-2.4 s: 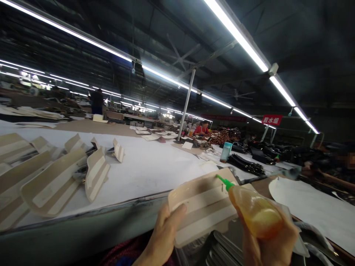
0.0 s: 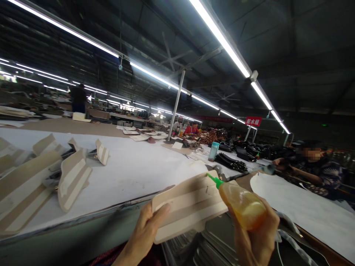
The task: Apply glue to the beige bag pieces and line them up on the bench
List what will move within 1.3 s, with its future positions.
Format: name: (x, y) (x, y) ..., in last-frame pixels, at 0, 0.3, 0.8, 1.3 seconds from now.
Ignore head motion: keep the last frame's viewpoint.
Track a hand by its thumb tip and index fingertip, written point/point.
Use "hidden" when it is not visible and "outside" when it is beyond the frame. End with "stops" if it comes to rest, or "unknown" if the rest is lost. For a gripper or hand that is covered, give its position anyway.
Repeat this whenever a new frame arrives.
glue bottle with green nozzle: (243, 205) (250, 203) (253, 204) (245, 206)
beige bag piece with handle: (189, 207) (189, 206) (188, 204) (183, 201)
left hand: (171, 201)/(173, 189) (169, 201)/(171, 188) (167, 199)/(170, 187) (164, 198)/(165, 185)
right hand: (232, 206)/(253, 195) (236, 202)/(263, 194) (240, 203)/(268, 194) (237, 204)/(259, 194)

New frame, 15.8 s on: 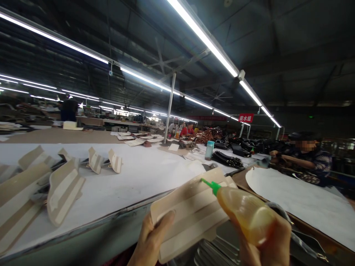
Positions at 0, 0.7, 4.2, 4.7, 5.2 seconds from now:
glue bottle with green nozzle: (245, 214) (256, 211) hidden (256, 190) (227, 197)
beige bag piece with handle: (191, 214) (193, 216) hidden (89, 190) (89, 190)
beige bag piece with handle: hidden hidden hidden (224, 191) (186, 193)
right hand: (236, 210)/(258, 206) (243, 205)/(269, 204) unknown

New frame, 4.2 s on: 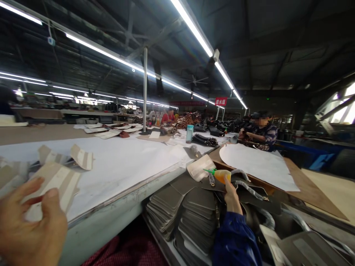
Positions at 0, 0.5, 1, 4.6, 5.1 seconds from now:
glue bottle with green nozzle: hidden (226, 163) (201, 173) hidden hidden
beige bag piece with handle: hidden (200, 169) (164, 177) (158, 184) (164, 190)

